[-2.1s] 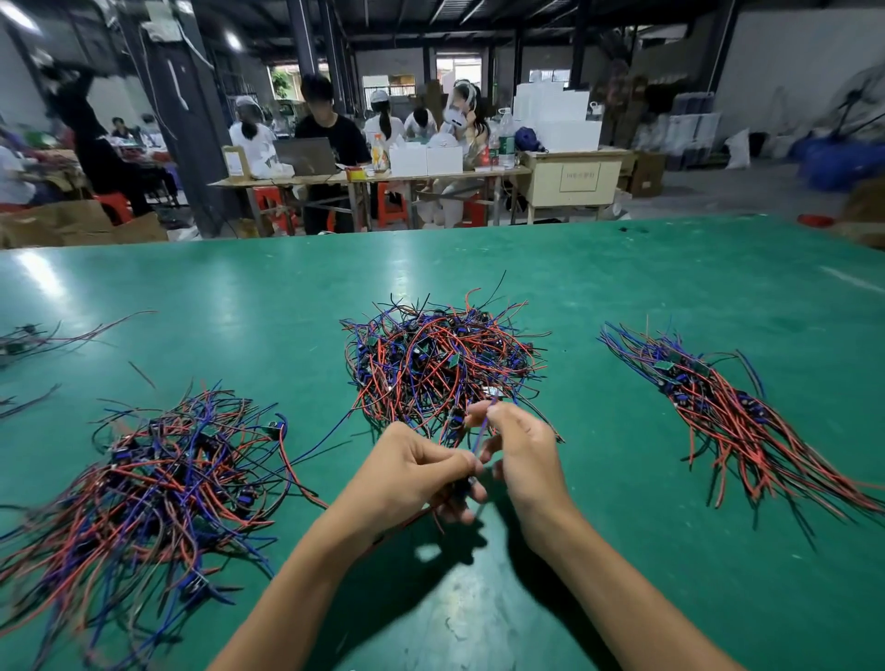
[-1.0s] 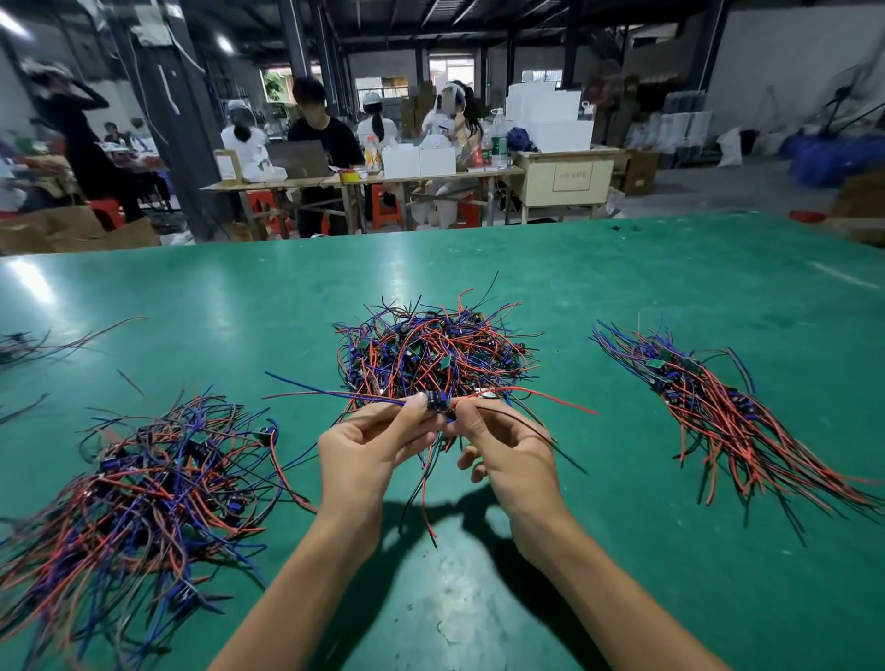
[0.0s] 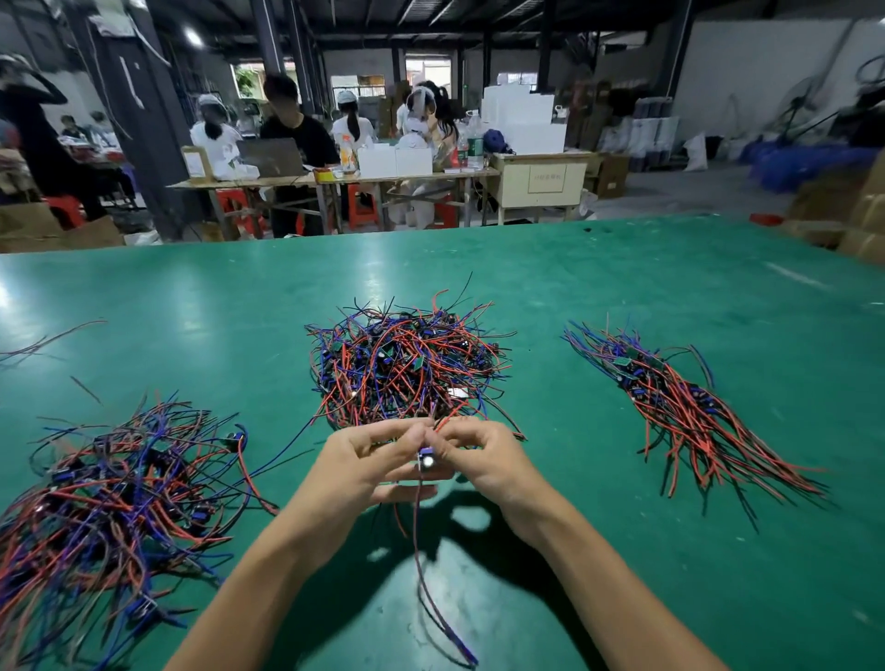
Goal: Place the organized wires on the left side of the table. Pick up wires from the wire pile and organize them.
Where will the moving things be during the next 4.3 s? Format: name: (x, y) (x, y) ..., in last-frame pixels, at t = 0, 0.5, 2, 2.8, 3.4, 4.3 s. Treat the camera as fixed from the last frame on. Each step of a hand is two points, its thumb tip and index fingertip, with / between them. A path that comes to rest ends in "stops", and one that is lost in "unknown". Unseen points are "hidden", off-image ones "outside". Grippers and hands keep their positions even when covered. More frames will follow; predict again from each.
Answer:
small circuit board with red, black and blue wires: (426, 457) (398, 468) (446, 423) (446, 411) (606, 271) hidden
left hand: (425, 430)/(440, 425) (408, 444)/(431, 455) (390, 450)/(394, 456) (381, 426)/(385, 422) (357, 411)/(359, 405) (366, 429)/(376, 427)
right hand: (417, 430)/(416, 451) (411, 426)/(400, 428) (476, 392)/(454, 399) (480, 388)/(470, 389) (640, 287)/(631, 286) (462, 405)/(464, 397)

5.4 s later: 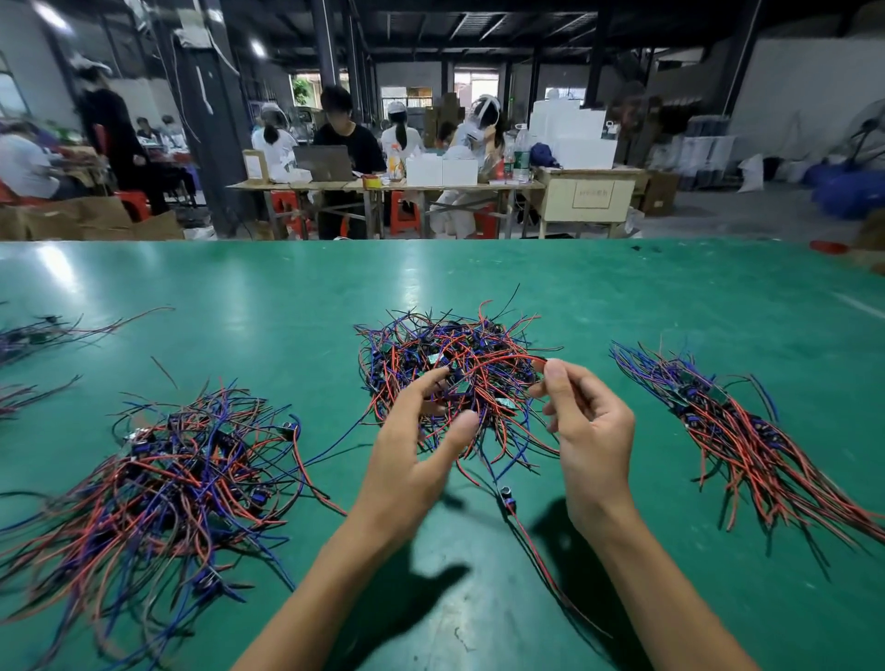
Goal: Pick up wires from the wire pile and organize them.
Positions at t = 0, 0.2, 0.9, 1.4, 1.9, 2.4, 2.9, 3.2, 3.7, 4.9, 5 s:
small circuit board with red, black and blue wires: (454, 376) (449, 393) (468, 414) (475, 448) (461, 459) (459, 492) (456, 473) (417, 407) (484, 412) (464, 470) (467, 473)
left hand: (471, 412)/(453, 374) (455, 414)/(451, 387) (457, 421)/(448, 423) (477, 458)/(487, 442) (470, 437)/(484, 445) (489, 468)/(486, 493) (477, 439)/(498, 444) (404, 385)/(418, 380) (472, 431)/(462, 413) (470, 438)/(482, 472) (477, 443)/(486, 473)
right hand: (552, 364)/(538, 371) (542, 370)/(527, 376) (508, 382)/(478, 389) (476, 422)/(483, 404) (471, 426)/(459, 454) (512, 412)/(484, 412) (532, 386)/(514, 378) (406, 460)/(424, 437) (481, 395)/(465, 418) (469, 425)/(441, 435) (474, 423)/(449, 431)

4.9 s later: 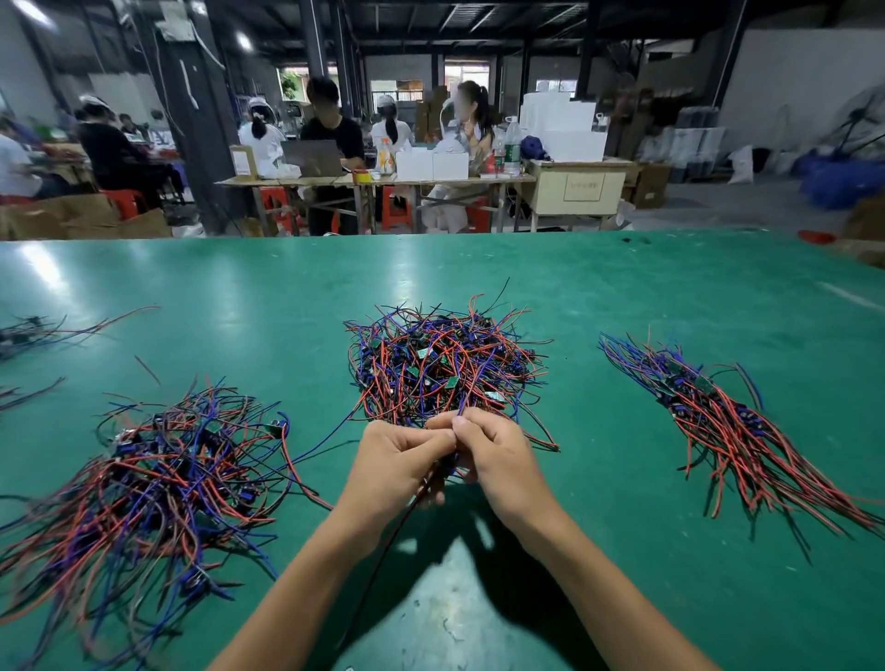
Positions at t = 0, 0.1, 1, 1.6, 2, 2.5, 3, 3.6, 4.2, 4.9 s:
small circuit board with red, black and blue wires: (445, 463) (448, 466) (461, 464) (470, 436) (487, 437) (675, 364) (698, 381) stops
small circuit board with red, black and blue wires: (511, 506) (511, 506) (511, 506) (511, 506) (511, 506) (517, 504) (435, 398) (492, 430) (467, 468) (475, 491)
left hand: (456, 431)/(468, 465) (462, 436)/(472, 466) (456, 424)/(475, 441) (455, 439)/(456, 424) (458, 432)/(472, 432) (515, 495)/(506, 486) (425, 404)/(425, 397) (499, 461)/(481, 436) (477, 443)/(495, 456) (476, 471)/(487, 507)
right hand: (455, 419)/(428, 429) (461, 416)/(436, 425) (474, 391)/(463, 403) (500, 383)/(487, 379) (509, 370)/(506, 388) (619, 319)/(633, 320) (534, 421)/(526, 417) (496, 406)/(482, 412) (473, 426)/(458, 428) (476, 437)/(456, 453)

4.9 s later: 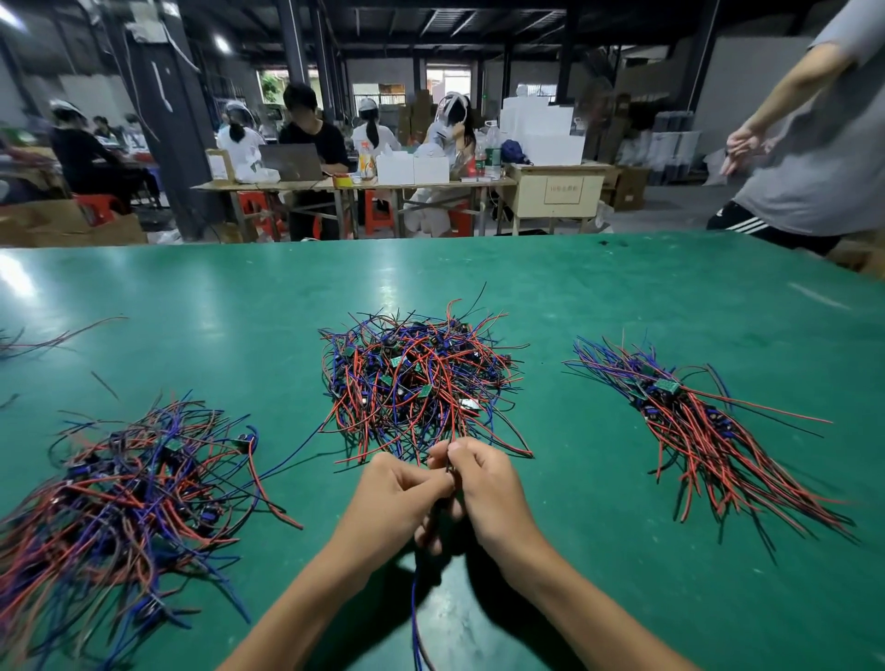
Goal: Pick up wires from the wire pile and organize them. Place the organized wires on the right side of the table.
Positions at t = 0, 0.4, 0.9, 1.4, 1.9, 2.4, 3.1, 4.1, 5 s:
small circuit board with red, black and blue wires: (440, 505) (416, 495) (433, 517) (436, 531) (409, 455) (387, 423) (449, 424) (435, 492) (432, 473)
left hand: (446, 482)/(456, 519) (444, 453)/(455, 472) (450, 474)/(458, 508) (462, 497)/(473, 514) (408, 431)/(413, 415) (379, 423)/(378, 403) (425, 435)/(417, 421) (442, 463)/(462, 486) (437, 455)/(457, 468)
right hand: (448, 447)/(426, 464) (439, 437)/(421, 447) (464, 437)/(436, 444) (485, 404)/(457, 411) (397, 480)/(409, 452) (444, 431)/(417, 412) (466, 410)/(450, 399) (440, 442)/(411, 461) (465, 417)/(450, 422)

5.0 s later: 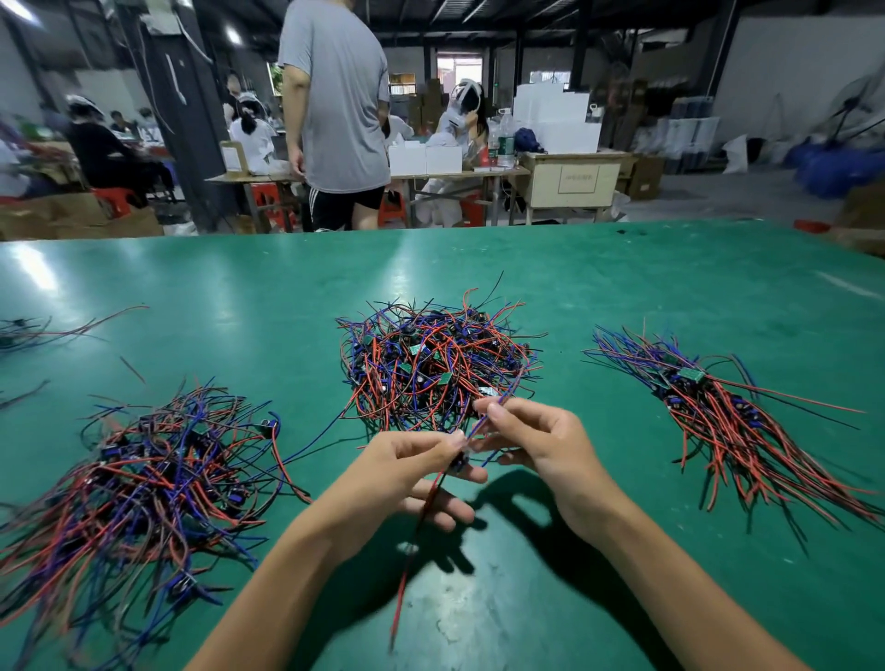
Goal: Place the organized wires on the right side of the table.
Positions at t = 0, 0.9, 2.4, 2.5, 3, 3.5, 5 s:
small circuit board with red, black and blue wires: (458, 458) (484, 411) (686, 377) stops
small circuit board with red, black and blue wires: hidden hidden hidden hidden (503, 383) (484, 399) (201, 448)
left hand: (462, 441)/(481, 453) (442, 428)/(444, 428) (427, 437)/(428, 446) (428, 439)/(430, 448) (444, 429)/(450, 431) (458, 413)/(462, 384) (390, 434)/(384, 432)
right hand: (489, 403)/(474, 408) (523, 389)/(513, 380) (496, 399)/(492, 381) (490, 395)/(492, 376) (510, 368)/(508, 367) (490, 392)/(458, 400) (497, 425)/(505, 432)

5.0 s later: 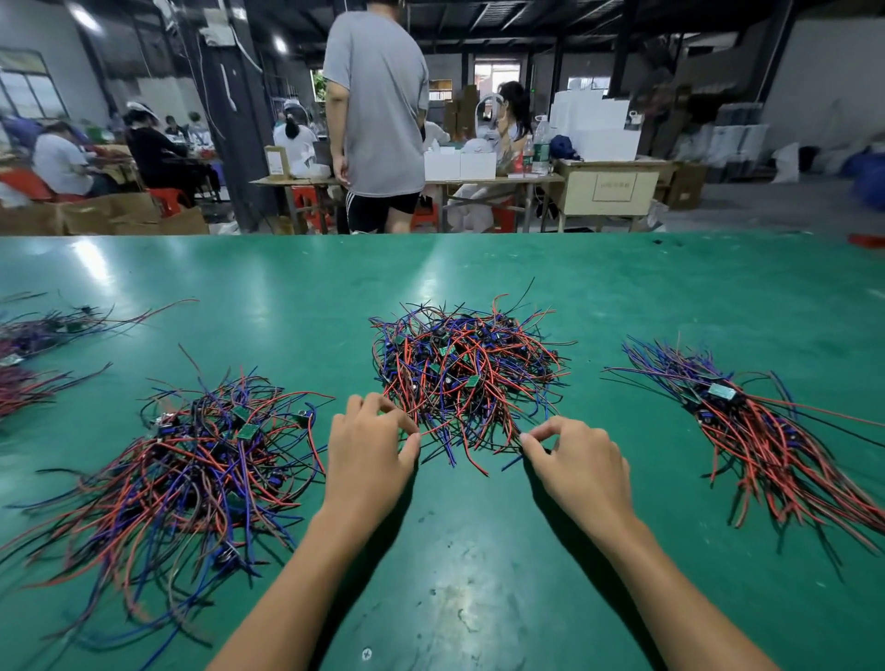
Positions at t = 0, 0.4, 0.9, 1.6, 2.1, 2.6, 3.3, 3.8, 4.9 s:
small circuit board with red, black and blue wires: hidden hidden (534, 479) (471, 422) (462, 416) (409, 408) (461, 453) (219, 528) (219, 528)
small circuit board with red, black and blue wires: hidden hidden hidden (495, 418) (534, 408) (573, 386) (465, 362) (421, 426) (464, 422)
small circuit board with red, black and blue wires: hidden hidden (538, 486) (504, 473) (499, 480) stops
left hand: (418, 431)/(413, 429) (469, 435)/(472, 405) (520, 481)/(533, 452) (495, 431)/(477, 411) (473, 414)/(474, 405) (426, 399)/(422, 387) (475, 462)/(479, 442) (459, 426)/(459, 409) (482, 434)/(470, 404)
right hand: (524, 429)/(531, 437) (530, 406)/(540, 418) (578, 374)/(568, 391) (489, 431)/(487, 416) (532, 404)/(529, 408) (575, 388)/(561, 382) (461, 368)/(462, 354) (397, 424)/(375, 413) (494, 414)/(483, 396)

